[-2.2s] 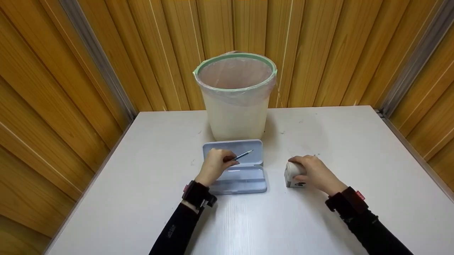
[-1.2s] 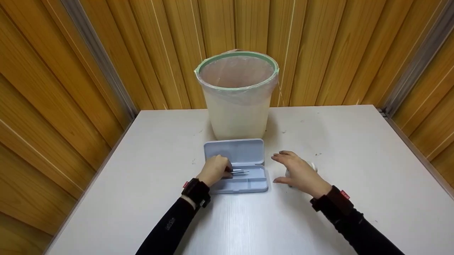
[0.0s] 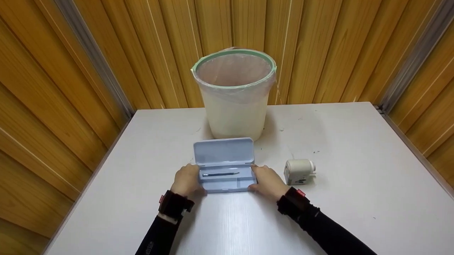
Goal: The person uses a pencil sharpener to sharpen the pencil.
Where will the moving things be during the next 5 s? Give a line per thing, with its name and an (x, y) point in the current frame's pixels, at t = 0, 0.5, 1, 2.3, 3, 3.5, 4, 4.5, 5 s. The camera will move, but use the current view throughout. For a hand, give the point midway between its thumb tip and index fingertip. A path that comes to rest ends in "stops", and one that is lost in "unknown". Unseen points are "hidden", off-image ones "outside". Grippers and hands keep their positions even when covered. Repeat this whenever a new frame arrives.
white hand-crank pencil sharpener: (299, 171) (299, 171) (296, 172) (285, 165) (280, 166) (280, 166) (278, 163) (277, 160) (275, 158)
left hand: (207, 187) (209, 180) (248, 171) (285, 165) (281, 167) (278, 165) (281, 168) (279, 165) (275, 164)
right hand: (253, 180) (258, 177) (294, 169) (290, 163) (284, 163) (284, 169) (285, 165) (280, 159) (282, 160)

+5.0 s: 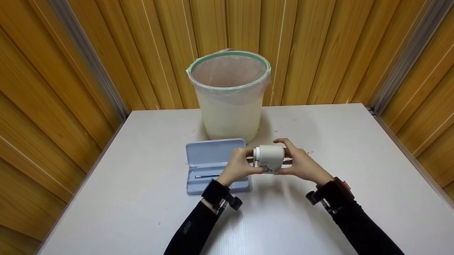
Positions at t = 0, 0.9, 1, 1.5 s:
white hand-crank pencil sharpener: (270, 158) (265, 155) (260, 154) (256, 153)
clear plastic shavings drawer: hidden (279, 163) (279, 159) (285, 130)
left hand: (270, 164) (264, 162) (260, 160) (257, 159)
right hand: (277, 160) (280, 162) (285, 162) (294, 133)

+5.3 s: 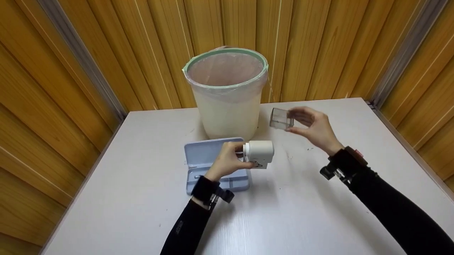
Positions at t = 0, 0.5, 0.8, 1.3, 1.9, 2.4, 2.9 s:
white hand-crank pencil sharpener: (259, 154) (257, 149) (259, 151) (262, 153) (265, 154) (271, 158) (278, 159)
clear plastic shavings drawer: (282, 119) (278, 154) (277, 155) (274, 161) hidden hidden hidden
left hand: (259, 160) (256, 156) (259, 158) (262, 159) (265, 160) (270, 161) (246, 141)
right hand: (292, 123) (288, 156) (285, 157) (276, 159) (273, 155) (274, 158) (283, 159)

